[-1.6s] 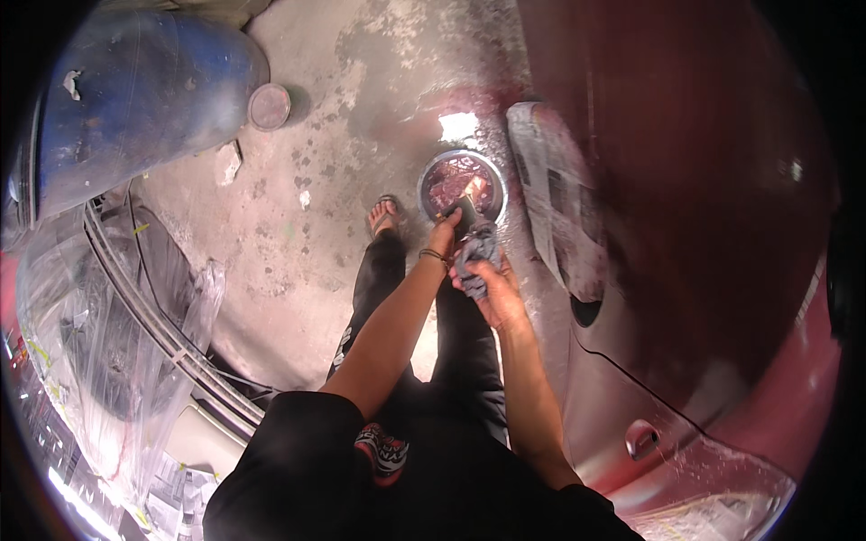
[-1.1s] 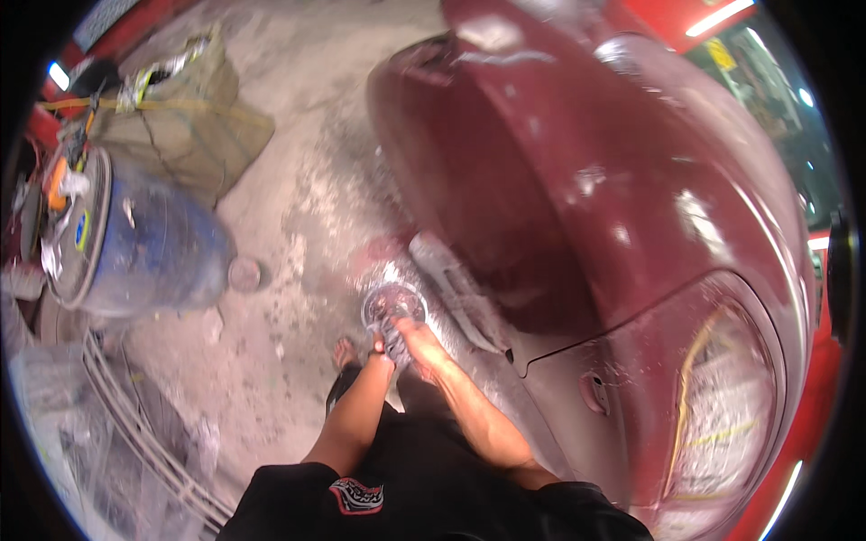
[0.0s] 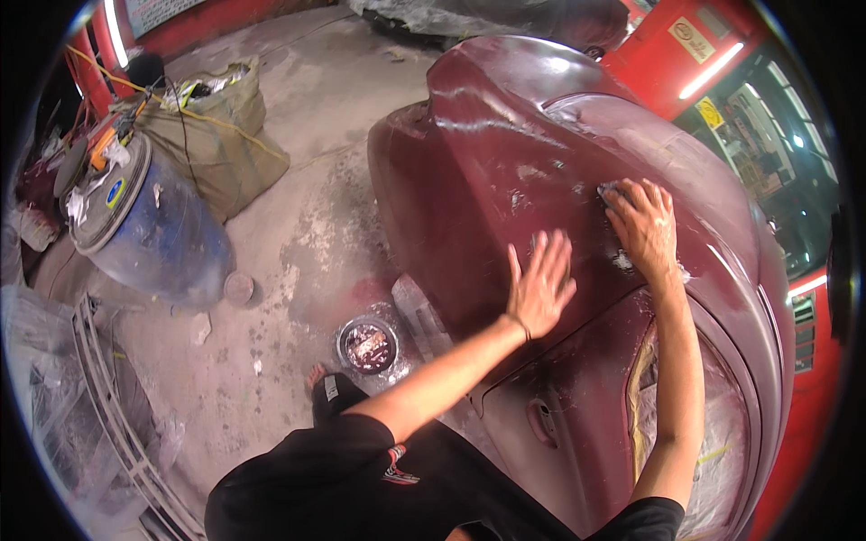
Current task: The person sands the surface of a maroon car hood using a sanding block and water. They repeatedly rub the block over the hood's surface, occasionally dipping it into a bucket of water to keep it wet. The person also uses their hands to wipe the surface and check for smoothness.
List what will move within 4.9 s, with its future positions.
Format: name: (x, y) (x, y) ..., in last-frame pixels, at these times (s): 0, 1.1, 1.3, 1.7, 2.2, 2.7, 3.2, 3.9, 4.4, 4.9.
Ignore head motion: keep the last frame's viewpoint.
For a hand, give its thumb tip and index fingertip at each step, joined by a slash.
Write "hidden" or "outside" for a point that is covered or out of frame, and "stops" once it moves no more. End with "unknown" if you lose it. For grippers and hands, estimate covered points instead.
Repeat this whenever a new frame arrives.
grey wet rag: (613, 193) (581, 185) (582, 175) (505, 135) (487, 100) (475, 96) (470, 95) (478, 103) (484, 97) (493, 98)
sanding block with dark sandpaper: hidden hidden (465, 96) hidden hidden hidden hidden (475, 203) (467, 203) (454, 194)
left hand: (570, 279)/(561, 237) (544, 213)/(537, 174) (482, 101)/(464, 81) (483, 185)/(460, 164) (449, 160)/(427, 149) (412, 134)/(397, 135) (407, 128)/(395, 130) (492, 204)/(468, 181) (489, 206)/(467, 182) (467, 203)/(445, 183)
right hand: (612, 213)/(612, 191) (584, 193)/(584, 176) (583, 184)/(582, 167) (506, 141)/(501, 125) (490, 109)/(481, 92) (475, 104)/(469, 89) (483, 100)/(475, 86) (491, 99)/(484, 90) stops

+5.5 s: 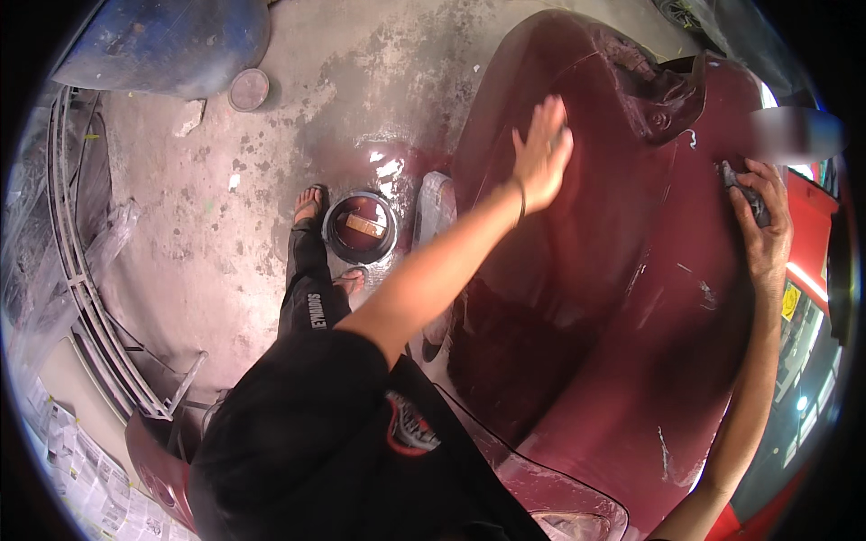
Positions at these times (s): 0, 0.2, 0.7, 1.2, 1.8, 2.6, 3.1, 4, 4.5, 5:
grey wet rag: (747, 196) (742, 204) (742, 195) (737, 218) (734, 241) (732, 237) (732, 240) (738, 240) (741, 239) (743, 202)
sanding block with dark sandpaper: (545, 197) (530, 188) hidden hidden hidden hidden (579, 84) hidden hidden hidden
left hand: (576, 156)/(562, 117) (543, 187)/(531, 155) (511, 204)/(501, 176) (546, 128)/(532, 107) (577, 70)/(558, 58) (595, 63)/(574, 49) (595, 78)/(576, 58) (548, 99)/(533, 85) (537, 112)/(524, 96) (586, 153)/(568, 117)
right hand: (738, 199)/(742, 184) (736, 202)/(739, 187) (737, 195)/(742, 181) (736, 218)/(740, 205) (724, 242)/(732, 223) stops

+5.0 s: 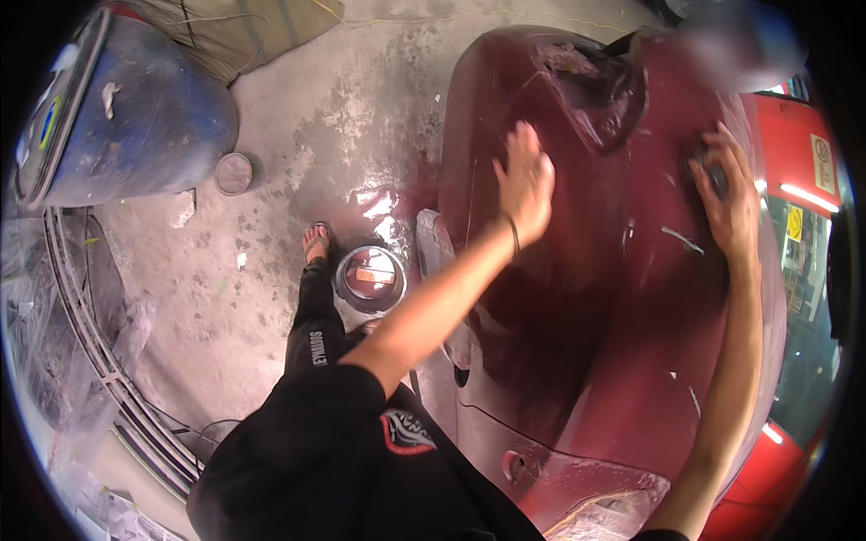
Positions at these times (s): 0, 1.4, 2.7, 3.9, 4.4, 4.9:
grey wet rag: (713, 172) (695, 224) (707, 206) (717, 193) stops
left hand: (553, 170)/(529, 137) (583, 256)/(572, 203) (580, 135)/(556, 104) (499, 238)/(484, 216) (496, 273)/(481, 247) (568, 317)/(555, 268)
right hand: (703, 170)/(715, 167) (688, 237)/(696, 207) (698, 210)/(703, 187) (704, 198)/(708, 173) stops

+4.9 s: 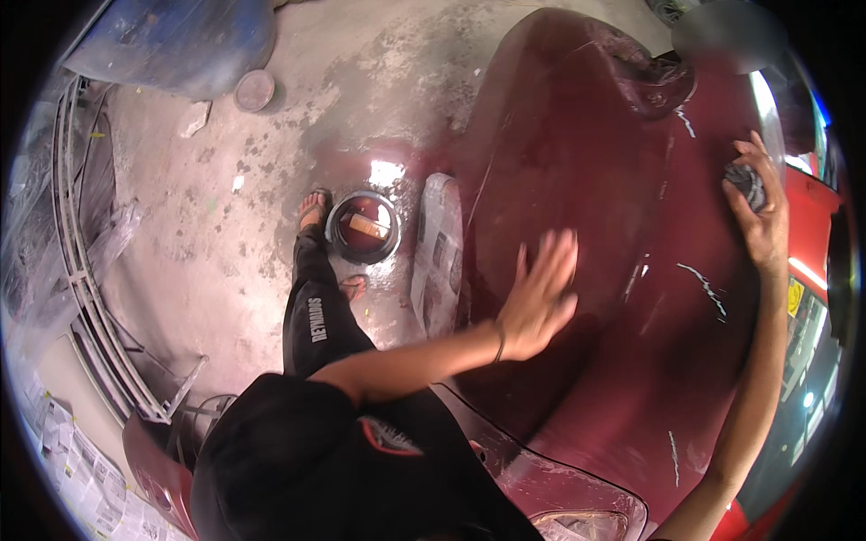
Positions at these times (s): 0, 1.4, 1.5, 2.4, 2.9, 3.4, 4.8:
grey wet rag: (746, 184) (726, 221) (725, 219) (572, 83) (585, 14) (685, 14) (746, 358)
sanding block with dark sandpaper: hidden (545, 86) (536, 82) (582, 92) (630, 106) (687, 157) (686, 184)
left hand: (574, 287)/(568, 231) (563, 73)/(558, 80) (555, 77)/(552, 87) (599, 88)/(571, 131) (623, 37)/(583, 59) (710, 28)/(707, 71) (741, 376)/(732, 347)
right hand: (732, 186)/(738, 162) (721, 218)/(734, 195) (719, 225)/(733, 202) (567, 44)/(607, 101) (657, 108)/(631, 147) (678, 134)/(705, 192) (686, 136)/(707, 186)

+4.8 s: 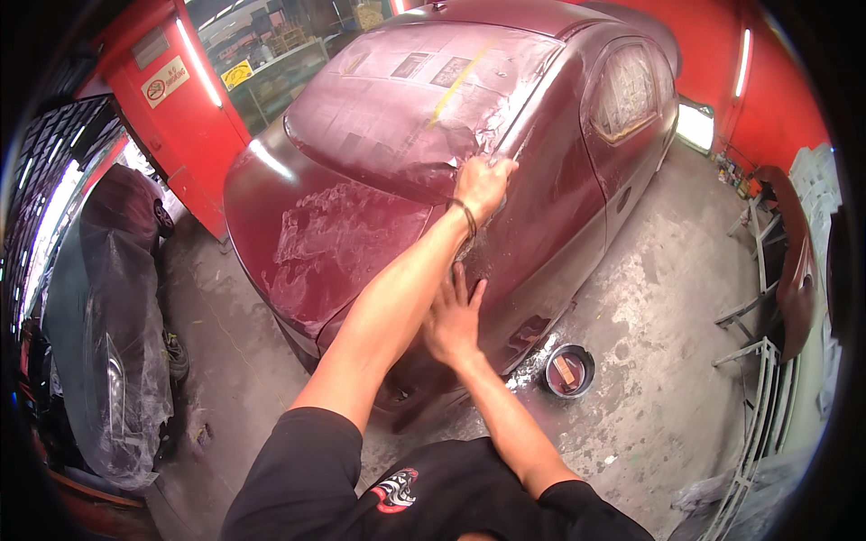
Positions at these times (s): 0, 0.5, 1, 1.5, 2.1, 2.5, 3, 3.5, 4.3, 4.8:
grey wet rag: (495, 165) (368, 266) (378, 268) (369, 268) (363, 275) (360, 271) (418, 232) (404, 241) (408, 237) (455, 210)
sanding block with dark sandpaper: (451, 284) (438, 281) (456, 272) (480, 219) (529, 148) (509, 166) (485, 229) (484, 220) (530, 174) (553, 150)
left hand: (511, 163)/(502, 182) (391, 257)/(385, 267) (392, 257)/(386, 265) (384, 258)/(377, 269) (381, 260)/(380, 269) (374, 256)/(371, 266) (437, 226)/(429, 236) (424, 232)/(421, 237) (428, 235)/(404, 197) (476, 203)/(468, 193)
right hand: (420, 307)/(430, 270) (422, 309)/(434, 270) (440, 286)/(455, 250) (467, 233)/(478, 200) (522, 159)/(525, 132) (497, 187)/(501, 156) (472, 249)/(484, 213) (465, 249)/(478, 215) (546, 140)/(561, 125) (535, 158)/(551, 141)

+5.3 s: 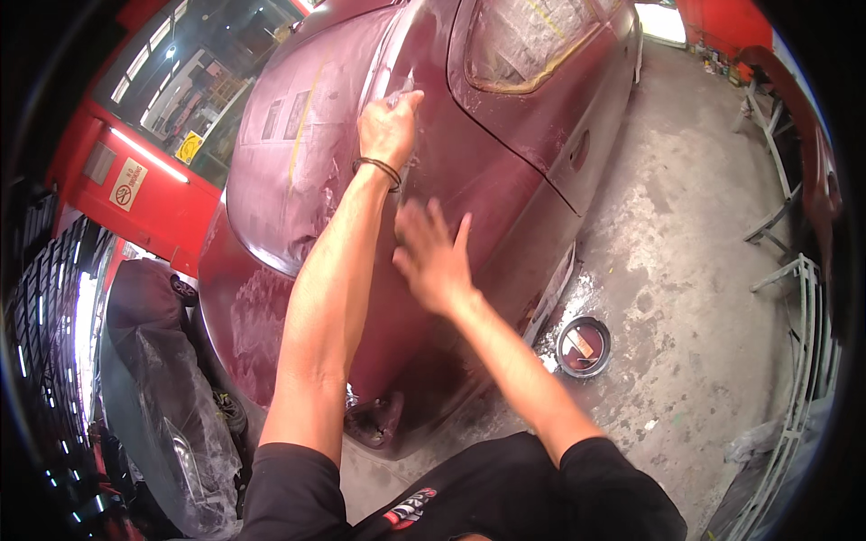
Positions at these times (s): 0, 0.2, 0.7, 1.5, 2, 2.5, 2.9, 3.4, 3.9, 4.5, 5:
grey wet rag: (398, 99) (423, 121) (442, 148) (426, 178) (410, 180) (398, 187) (394, 186) (385, 189) (381, 185) (381, 179) (390, 168)
sanding block with dark sandpaper: (449, 132) (452, 128) (458, 183) (465, 270) (479, 273) (504, 247) (540, 222) (528, 243) (529, 289) (514, 331) (473, 345)
left hand: (419, 95)/(410, 111) (443, 123)/(424, 116) (448, 158)/(447, 132) (428, 183)/(434, 161) (418, 184)/(426, 163) (405, 187)/(418, 167) (402, 184)/(416, 165) (390, 187)/(406, 168) (386, 182)/(406, 164) (390, 178)/(408, 159) (405, 170)/(418, 154)
right hand: (399, 254)/(403, 213) (430, 145)/(454, 113) (507, 165)/(526, 144) (448, 288)/(463, 255) (454, 291)/(477, 261) (486, 257)/(505, 230) (535, 213)/(548, 203) (519, 238)/(537, 224) (525, 282)/(538, 271) (511, 320)/(524, 314) (456, 349)/(480, 327)

